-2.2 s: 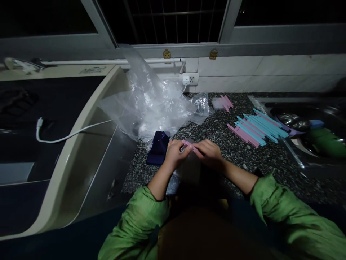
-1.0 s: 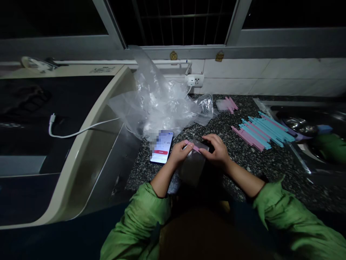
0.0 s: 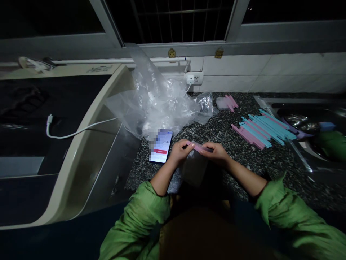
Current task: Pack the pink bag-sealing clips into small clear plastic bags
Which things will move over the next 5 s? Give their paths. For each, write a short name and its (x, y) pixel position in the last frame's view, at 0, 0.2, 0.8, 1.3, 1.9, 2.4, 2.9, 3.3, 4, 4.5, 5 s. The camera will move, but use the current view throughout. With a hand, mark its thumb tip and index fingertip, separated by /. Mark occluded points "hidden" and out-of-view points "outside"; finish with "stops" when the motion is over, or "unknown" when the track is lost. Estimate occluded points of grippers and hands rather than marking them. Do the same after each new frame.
pink sealing clip: (198, 147) (202, 143) (207, 137) (201, 143) (195, 136) (200, 141) (205, 139) (231, 120) (242, 95) (239, 98) (238, 101)
small clear plastic bag: (195, 165) (197, 160) (203, 153) (198, 160) (195, 150) (198, 156) (203, 154) (224, 133) (232, 102) (228, 100) (227, 101)
left hand: (195, 144)/(193, 149) (198, 147)/(196, 150) (202, 150)/(195, 156) (197, 144)/(194, 144) (190, 138)/(189, 138) (198, 145)/(195, 144) (204, 146)/(200, 148) (217, 136)/(212, 126) (230, 118)/(232, 107) (227, 114)/(229, 107) (226, 118)/(228, 113)
right hand: (199, 151)/(200, 152) (202, 146)/(203, 147) (209, 140)/(209, 141) (202, 147)/(202, 146) (202, 149)/(207, 151) (209, 143)/(208, 141) (214, 143)/(213, 140) (239, 127)/(241, 127) (245, 101)/(248, 101) (239, 102)/(243, 103) (238, 103)/(242, 103)

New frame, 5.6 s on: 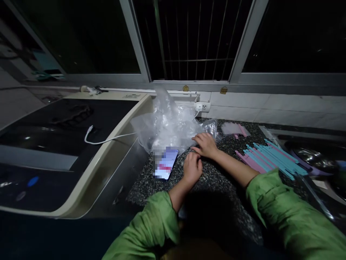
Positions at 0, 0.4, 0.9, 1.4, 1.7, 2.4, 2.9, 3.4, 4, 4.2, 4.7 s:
small clear plastic bag: hidden (195, 141) (200, 148) (213, 167) (214, 184) (203, 195) (200, 196) (197, 199) (217, 171) (222, 175) (213, 188)
left hand: (198, 160)/(200, 158) (188, 152)/(185, 141) (185, 151)/(187, 145) (193, 173)/(196, 170) (191, 197)/(194, 195) (181, 217)/(184, 215) (178, 221)/(181, 220) (174, 223)/(176, 225) (200, 156)/(196, 162) (204, 147)/(202, 152) (203, 160)/(201, 162)
right hand: (191, 147)/(192, 139) (190, 143)/(191, 144) (213, 157)/(211, 156) (240, 179)/(235, 177) (240, 212)/(238, 208) (205, 166)/(205, 163) (215, 164)/(215, 168) (207, 174)/(207, 178) (222, 184)/(223, 170) (238, 186)/(227, 170) (235, 168)/(232, 178)

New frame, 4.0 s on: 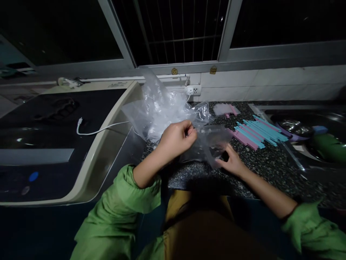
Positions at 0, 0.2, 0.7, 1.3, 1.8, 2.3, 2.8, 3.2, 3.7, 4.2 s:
small clear plastic bag: (210, 145) (214, 147) (207, 162) (210, 164) (209, 166) (209, 165) (206, 163) (206, 165) (204, 167) (200, 171)
left hand: (193, 131)/(189, 137) (196, 124)/(194, 128) (197, 139)/(196, 141) (195, 173)/(196, 162) (189, 166)/(187, 153) (193, 178)/(195, 165) (196, 194)/(195, 173) (195, 189)/(200, 182) (185, 193)/(195, 181) (184, 189)/(191, 186)
right hand: (216, 157)/(215, 145) (229, 155)/(219, 144) (226, 141)/(224, 151) (221, 148)/(222, 150) (203, 140)/(203, 139) (196, 138)/(197, 140) (195, 137)/(194, 138) (221, 160)/(216, 159) (225, 173)/(215, 171) (226, 179)/(213, 169)

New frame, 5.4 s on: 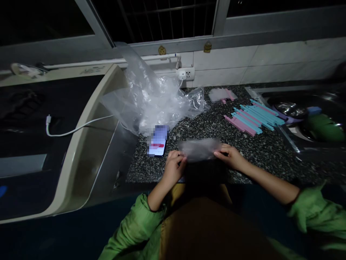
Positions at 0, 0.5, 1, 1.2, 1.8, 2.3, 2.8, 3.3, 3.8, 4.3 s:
small clear plastic bag: (200, 150) (199, 150) (197, 150) (198, 149) (201, 148) (195, 149) (196, 155) (197, 143) (197, 141) (193, 141)
left hand: (186, 157)/(187, 162) (185, 158)/(183, 159) (194, 162)/(195, 149) (194, 165)/(194, 149) (193, 160)/(195, 154) (188, 155)/(188, 156) (192, 140)/(191, 141) (190, 128)/(191, 130) (193, 132)/(193, 134) (190, 134)/(190, 136)
right hand: (213, 153)/(214, 157) (216, 153)/(219, 153) (213, 152)/(210, 148) (216, 154)/(214, 150) (218, 152)/(217, 153) (210, 143)/(211, 145) (203, 143)/(207, 146) (204, 138)/(206, 141) (205, 141)/(207, 143) (236, 123)/(238, 123)

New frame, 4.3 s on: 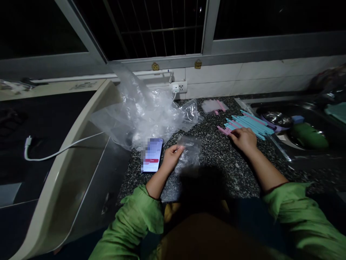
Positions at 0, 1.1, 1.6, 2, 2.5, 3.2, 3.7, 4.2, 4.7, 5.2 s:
small clear plastic bag: (189, 155) (189, 159) (190, 160) (188, 161) stops
pink sealing clip: (228, 134) (221, 138) (201, 139) (191, 148) (192, 149) (192, 151) (191, 149) stops
left hand: (185, 147)/(185, 149) (187, 148)/(185, 148) (189, 149)/(188, 151) (190, 150)/(187, 152) (190, 152)/(191, 151) (182, 143)/(187, 151) stops
right hand: (229, 134)/(231, 133) (223, 140)/(226, 140) (205, 143)/(206, 142) (195, 151)/(197, 149) (197, 152)/(198, 150) (196, 153)/(197, 152) (197, 153)/(194, 150) stops

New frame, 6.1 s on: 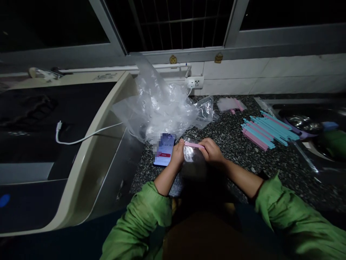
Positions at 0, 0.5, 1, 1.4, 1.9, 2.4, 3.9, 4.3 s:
pink sealing clip: (194, 145) (196, 147) (196, 145) (198, 144) (200, 143) (210, 145) (212, 148) (211, 147)
left hand: (184, 136)/(187, 148) (186, 138)/(189, 147) (186, 138)/(189, 146) (186, 138)/(191, 144) (185, 137)/(190, 145) (184, 137)/(189, 144) (185, 138)/(189, 146) (191, 141)/(192, 141)
right hand: (200, 148)/(196, 146) (202, 149)/(199, 147) (202, 148)/(198, 146) (204, 146)/(200, 144) (210, 146)/(207, 143) (218, 147)/(218, 145) (210, 150)/(211, 147) (211, 149)/(212, 148)

